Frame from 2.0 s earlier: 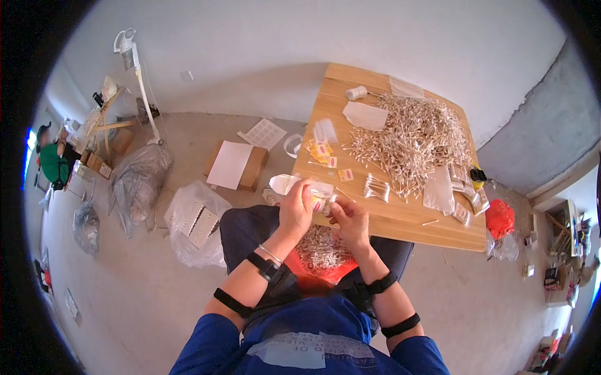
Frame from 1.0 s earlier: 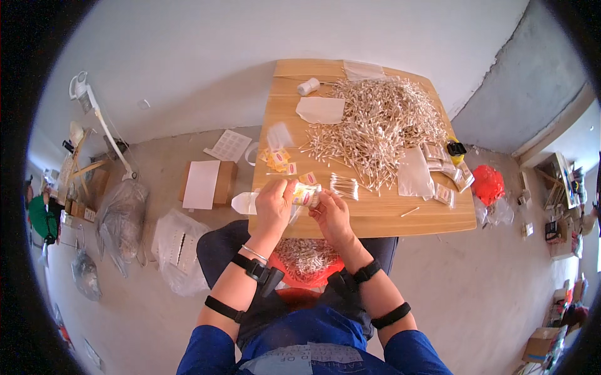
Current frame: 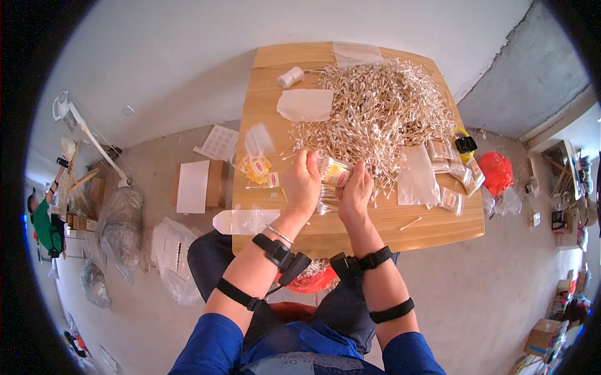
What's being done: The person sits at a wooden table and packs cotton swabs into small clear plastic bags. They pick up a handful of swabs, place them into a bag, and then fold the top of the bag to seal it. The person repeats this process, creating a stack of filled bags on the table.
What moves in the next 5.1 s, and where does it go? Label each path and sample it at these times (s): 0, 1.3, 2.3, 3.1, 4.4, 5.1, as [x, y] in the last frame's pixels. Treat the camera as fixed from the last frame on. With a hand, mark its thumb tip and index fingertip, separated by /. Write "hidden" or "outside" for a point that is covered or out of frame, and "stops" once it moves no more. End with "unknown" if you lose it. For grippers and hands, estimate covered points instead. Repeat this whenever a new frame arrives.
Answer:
clear plastic bag: [333, 171] [337, 174] [320, 162] [285, 188] [208, 221] [210, 221]
bundle of cotton swabs: [335, 166] [339, 170] hidden hidden [359, 179] [359, 179]
clear plastic bag: hidden hidden hidden [269, 237] [279, 221] [287, 198]
left hand: [317, 152]/[312, 156] [322, 164]/[319, 165] [314, 153]/[306, 154] [259, 173]/[263, 175] [201, 224]/[206, 226] [201, 225]/[206, 226]
right hand: [362, 161]/[349, 171] [367, 164]/[354, 173] [337, 166]/[337, 160] [314, 177]/[312, 183] [292, 217]/[292, 205] [295, 208]/[291, 192]

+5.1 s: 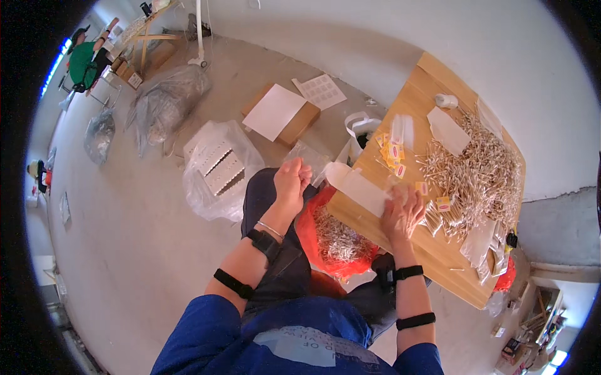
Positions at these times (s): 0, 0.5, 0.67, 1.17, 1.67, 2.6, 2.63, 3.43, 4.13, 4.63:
clear plastic bag: [310, 159] [335, 176] [336, 181] [327, 166] [316, 143] [316, 145] stops
clear plastic bag: [399, 192] [417, 185] stops
left hand: [298, 158]/[301, 162] [323, 164]/[326, 168] [324, 165]/[328, 169] [308, 149]/[315, 154] [317, 159]/[318, 163] [316, 155]/[322, 161] [316, 156]/[322, 162] [317, 161]/[320, 166] [315, 157]/[318, 163] [322, 160]/[324, 164]
right hand: [389, 202]/[397, 187] [344, 164]/[349, 154] [337, 155]/[336, 156] [339, 161]/[339, 164] [334, 149]/[336, 152] [332, 153]/[336, 153] [332, 153]/[336, 153] [333, 155]/[340, 159] [332, 153]/[337, 156] [331, 152]/[336, 155]

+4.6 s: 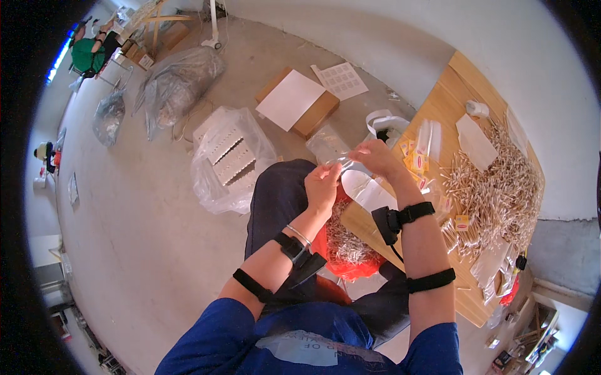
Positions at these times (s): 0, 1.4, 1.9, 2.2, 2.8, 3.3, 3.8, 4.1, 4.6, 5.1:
clear plastic bag: [329, 147] [336, 162] [338, 164] [339, 170] [342, 170] [339, 170] [341, 174] [340, 170] [339, 168] [342, 164]
left hand: [339, 163]/[340, 167] [343, 181]/[348, 185] [343, 183]/[344, 185] [346, 188]/[347, 191] [350, 186]/[349, 194] [351, 191]/[349, 198] [358, 194]/[353, 199] [350, 182]/[348, 185] [341, 173]/[343, 173] [336, 155]/[342, 162]
right hand: [349, 155]/[354, 157] [357, 167]/[360, 165] [360, 170]/[361, 170] [357, 169]/[358, 169] [361, 171]/[362, 173] stops

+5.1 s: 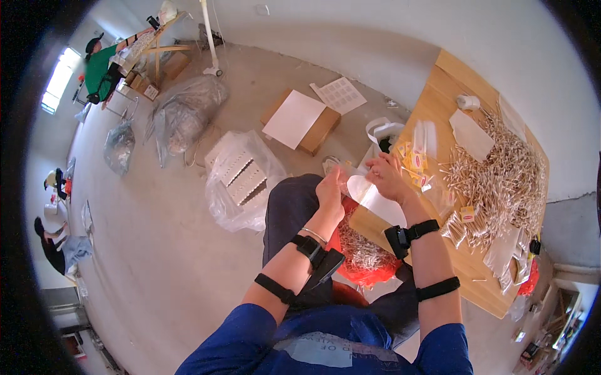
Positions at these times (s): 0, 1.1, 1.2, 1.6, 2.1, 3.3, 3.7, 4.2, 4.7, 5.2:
row of cotton swabs: [454, 230] hidden hidden [455, 227] [447, 231] [438, 233] [441, 219] [442, 226] [414, 227] [411, 232]
left hand: [339, 166]/[346, 172] [372, 193]/[368, 202] [368, 197]/[362, 205] [375, 223]/[374, 211] [393, 229]/[403, 213] [393, 233]/[395, 228] [391, 234]/[395, 224] [392, 233]/[395, 225] [394, 233]/[401, 217] [394, 232]/[400, 209]
right hand: [367, 177]/[368, 176] [385, 176]/[386, 172] [387, 180]/[389, 171] [432, 239]/[454, 227] [428, 242]/[441, 231] [424, 242]/[435, 229] [432, 222]/[439, 212] [432, 239]/[442, 227] [406, 229]/[409, 222] [412, 236]/[419, 227]

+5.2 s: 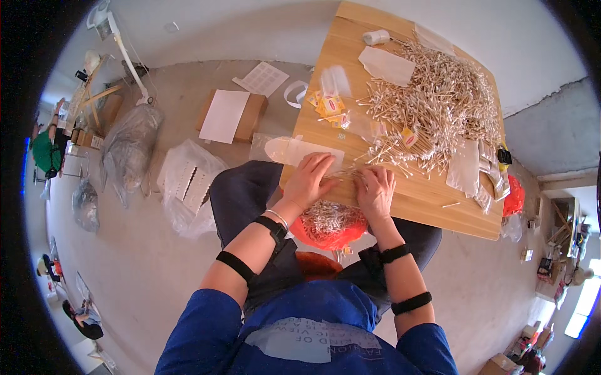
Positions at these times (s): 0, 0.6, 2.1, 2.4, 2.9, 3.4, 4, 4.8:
row of cotton swabs: [347, 173] [341, 171] [342, 172] [348, 177] [353, 177] [351, 176] [332, 175] [329, 174]
left hand: [335, 182]/[332, 156] [338, 180]/[328, 146] [339, 184]/[330, 148] [341, 184]/[335, 152] [339, 182]/[340, 169] [340, 182]/[341, 167] [317, 168]/[323, 143] [316, 166]/[322, 142]
right hand: [358, 180]/[361, 169] [354, 173]/[355, 168] [354, 165]/[353, 160] [364, 178]/[362, 169] [372, 174]/[374, 168] [362, 160]/[365, 157] [330, 193]/[343, 166] [330, 197]/[341, 164]

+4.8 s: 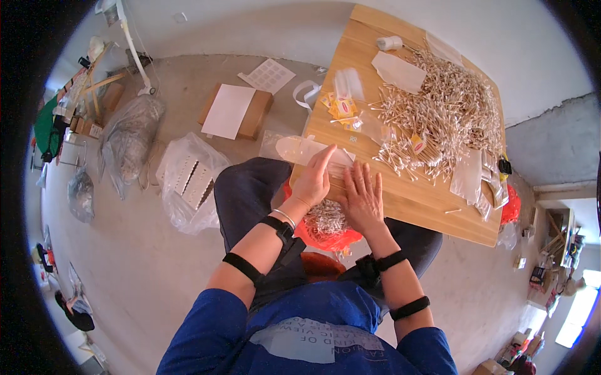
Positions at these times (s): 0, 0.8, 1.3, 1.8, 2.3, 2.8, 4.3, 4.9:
left hand: [325, 167]/[333, 144] [329, 164]/[330, 142] [331, 160]/[331, 140] [322, 154]/[324, 137] stops
right hand: [337, 199]/[350, 167] [339, 175]/[349, 154] [350, 172]/[357, 150] [337, 178]/[352, 150] [324, 180]/[345, 153] [349, 171]/[348, 164] [361, 157]/[362, 153] [352, 167]/[351, 160]

